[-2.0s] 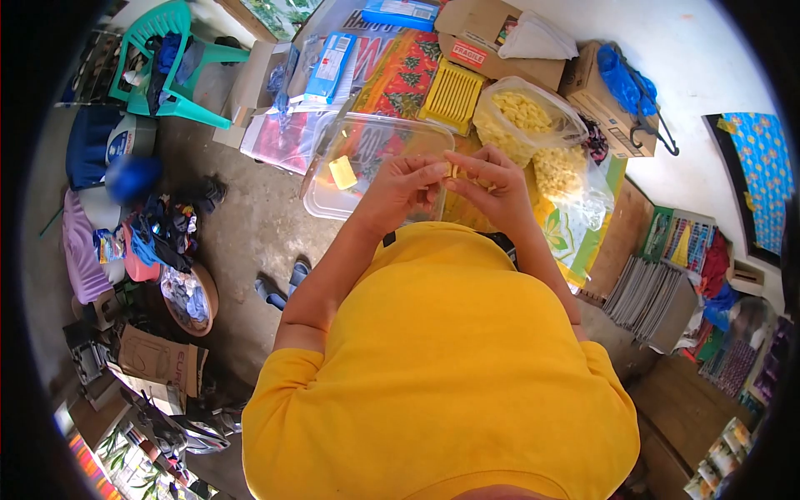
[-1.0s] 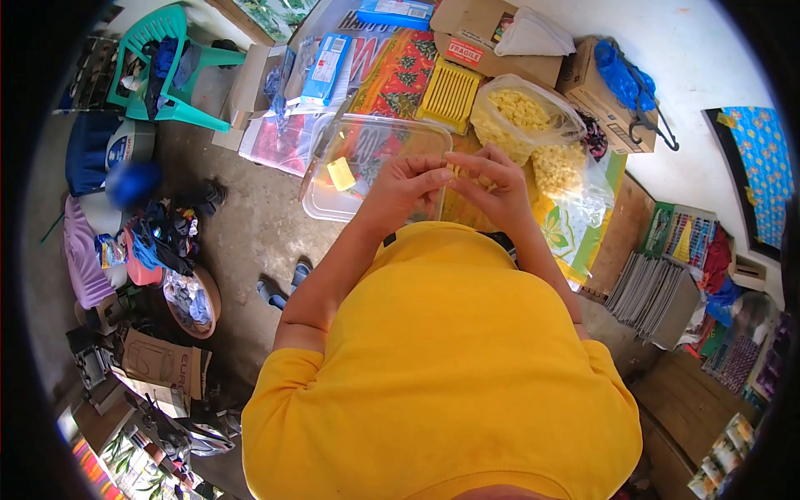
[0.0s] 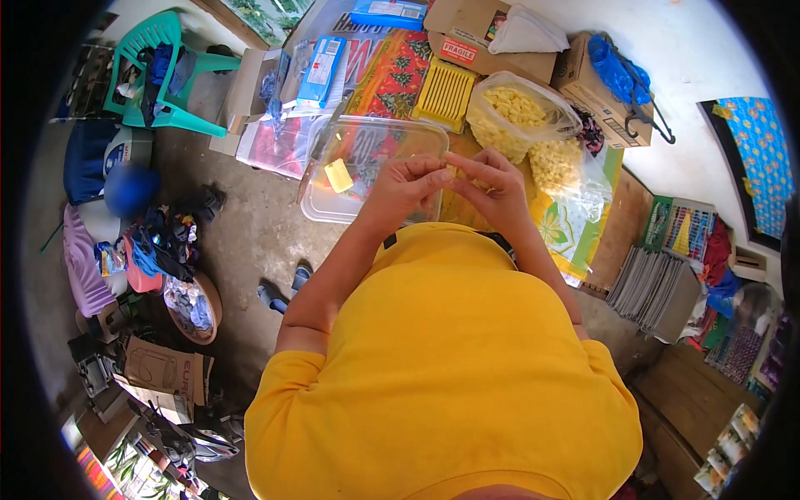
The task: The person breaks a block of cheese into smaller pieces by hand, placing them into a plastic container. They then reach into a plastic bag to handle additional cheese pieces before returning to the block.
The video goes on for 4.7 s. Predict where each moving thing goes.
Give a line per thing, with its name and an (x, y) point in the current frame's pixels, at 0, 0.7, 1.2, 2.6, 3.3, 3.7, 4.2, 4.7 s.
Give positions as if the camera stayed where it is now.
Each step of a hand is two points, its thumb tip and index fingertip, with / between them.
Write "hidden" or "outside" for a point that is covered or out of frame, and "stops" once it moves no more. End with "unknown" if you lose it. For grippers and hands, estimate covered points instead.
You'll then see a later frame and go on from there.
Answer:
small yellow cheese piece: (451, 170) (446, 166) (444, 167) (451, 173) (461, 191) (465, 189) (471, 177) (476, 153)
left hand: (446, 172)/(450, 178) (435, 159)/(440, 176) (436, 164)/(440, 177) (446, 179)/(453, 169) (450, 196)/(465, 194) (454, 193)/(458, 192) (450, 170)/(457, 179) (454, 158)/(462, 162)
right hand: (454, 186)/(450, 157) (447, 180)/(446, 151) (441, 179)/(439, 148) (452, 186)/(447, 154) (465, 205)/(463, 183) (469, 205)/(468, 180) (471, 190)/(472, 168) (480, 165)/(483, 144)

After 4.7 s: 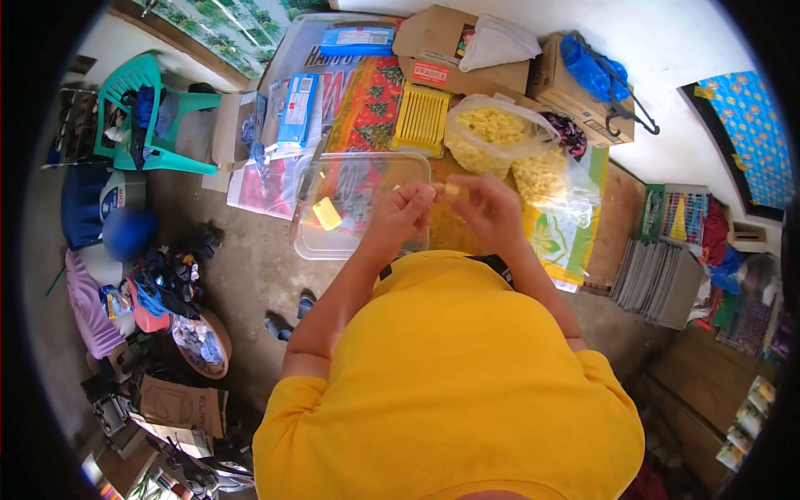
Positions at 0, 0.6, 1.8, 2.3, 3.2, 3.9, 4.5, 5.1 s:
small yellow cheese piece: hidden hidden (412, 224) (396, 215) (393, 216) (379, 209) (379, 204) (395, 203)
left hand: (430, 196)/(439, 197) (419, 199)/(423, 188) (408, 233)/(409, 223) (397, 228)/(392, 217) (393, 227)/(391, 220) (373, 221)/(378, 214) (378, 211)/(379, 207) (397, 214)/(395, 207)
right hand: (456, 200)/(457, 179) (501, 141)/(501, 126) (425, 233)/(417, 216) (422, 215)/(413, 207) (404, 216)/(397, 210) (459, 155)/(453, 153) (471, 152)/(458, 142) (412, 222)/(404, 197)

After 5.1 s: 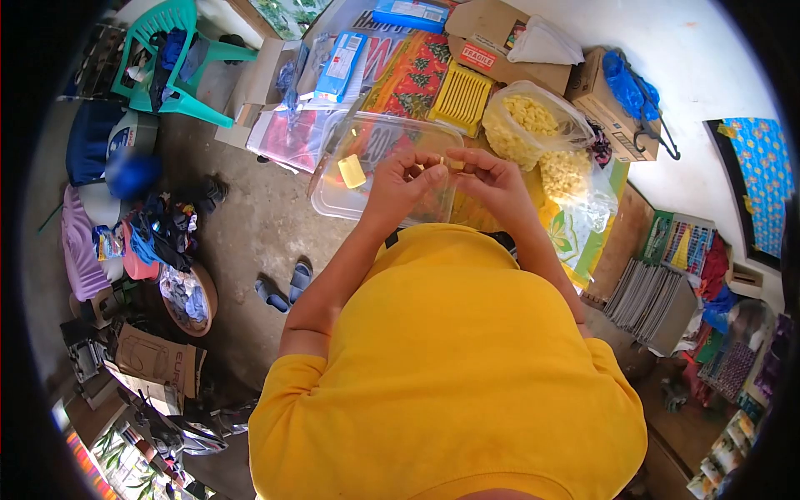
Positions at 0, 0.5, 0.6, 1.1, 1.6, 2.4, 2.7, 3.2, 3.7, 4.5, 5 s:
small yellow cheese piece: (441, 160) (444, 166) (445, 166) (447, 168) (446, 162) (444, 163) (447, 161) (460, 152) (439, 123) (413, 133) (449, 110)
left hand: (442, 170)/(439, 164) (441, 177)/(439, 168) (442, 178)/(438, 170) (441, 173)/(442, 172) (439, 170)/(438, 165) (440, 173)/(437, 165) (441, 172)/(438, 165) (456, 160)/(454, 153) (435, 130)/(436, 127) (412, 134)/(412, 134) (444, 109)/(447, 113)
right hand: (457, 180)/(451, 155) (455, 181)/(452, 162) (456, 183)/(452, 163) (461, 182)/(453, 163) (457, 171)/(450, 160) (458, 168)/(448, 155) (459, 167)/(451, 155) (472, 158)/(462, 147) (526, 132)/(523, 124) (539, 145)/(542, 145) (502, 140)/(503, 132)

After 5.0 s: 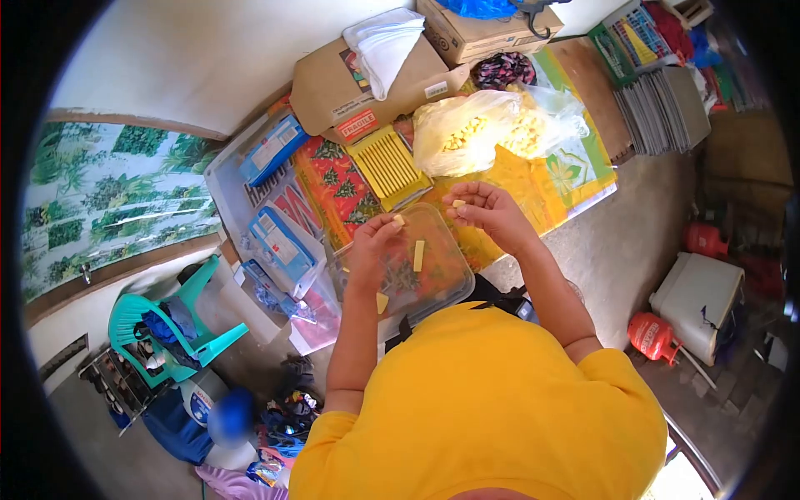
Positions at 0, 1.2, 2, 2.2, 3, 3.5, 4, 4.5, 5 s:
small yellow cheese piece: (399, 219) (295, 373) (341, 429) (345, 435) (350, 406) (351, 377) (354, 396) (354, 358) (345, 324)
narrow yellow cheese strip: (419, 255) (419, 255) (419, 255) (419, 255) (419, 255) (419, 255) (406, 252) (395, 286) (383, 291)
left hand: (396, 224)/(400, 221) (297, 377)/(298, 374) (343, 432)/(346, 427) (346, 439)/(347, 431) (352, 409)/(356, 405) (350, 383)/(354, 374) (356, 401)/(360, 395) (362, 364)/(362, 359) (341, 329)/(343, 316)
right hand: (463, 208)/(454, 194) (313, 328)/(302, 317) (340, 303)/(338, 296) (346, 299)/(341, 293) (458, 158)/(459, 145) (409, 251)/(398, 236) (408, 265)/(400, 259) (388, 310)/(380, 301) (371, 311)/(364, 299)

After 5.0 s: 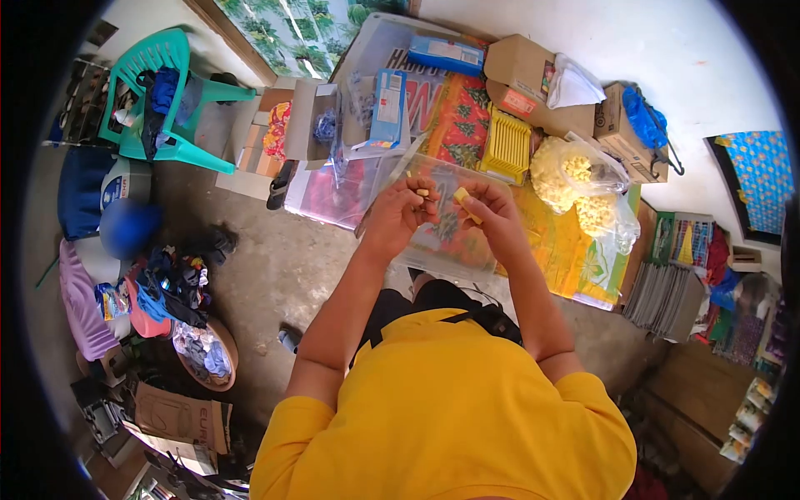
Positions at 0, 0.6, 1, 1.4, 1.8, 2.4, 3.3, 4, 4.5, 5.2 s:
small yellow cheese piece: (422, 192) (428, 204) (432, 213) (436, 221) (431, 219) hidden hidden hidden hidden hidden
narrow yellow cheese strip: (466, 204) (469, 193) (467, 201) (480, 210) (491, 218) (563, 232) (500, 200) (519, 210) (557, 229) (490, 205)
left hand: (418, 192)/(428, 185) (462, 194)/(462, 193) (461, 202)/(462, 203) (439, 205)/(448, 208) (434, 197)/(444, 206) (588, 173)/(574, 175) (502, 202)/(498, 204) (518, 183)/(511, 192) (586, 162)/(582, 167) (486, 200)/(487, 202)
right hand: (469, 199)/(462, 189) (476, 198)/(472, 186) (487, 206)/(477, 194) (487, 204)/(477, 195) (495, 218)/(487, 206) (576, 231)/(573, 218) (514, 209)/(508, 199) (533, 213)/(529, 203) (571, 229)/(568, 219) (500, 210)/(495, 199)

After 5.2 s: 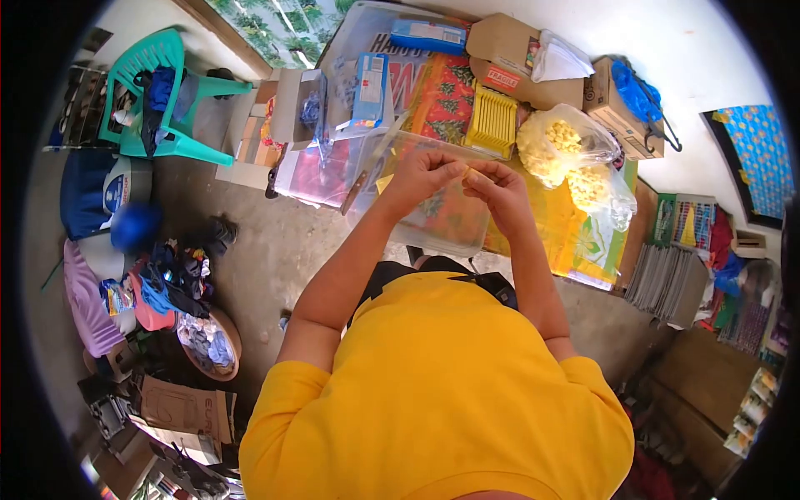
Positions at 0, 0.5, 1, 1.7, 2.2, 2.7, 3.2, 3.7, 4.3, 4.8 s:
narrow yellow cheese strip: (470, 175) (491, 186) (536, 212) (474, 180) (496, 183) (537, 196) (520, 176) (507, 176) (548, 188) (553, 182)
left hand: (460, 166)/(463, 169) (478, 163)/(479, 167) (573, 131)/(569, 120) (472, 179)/(470, 184) (490, 173)/(485, 180) (573, 129)/(564, 126) (518, 168)/(510, 169) (502, 160)/(501, 165) (573, 128)/(566, 122) (576, 137)/(566, 129)
right hand: (475, 176)/(471, 166) (498, 183)/(492, 175) (542, 209)/(539, 199) (479, 185)/(475, 173) (503, 187)/(497, 175) (542, 200)/(540, 188) (523, 178)/(519, 168) (516, 178)/(513, 166) (553, 194)/(552, 184) (555, 189)/(556, 178)

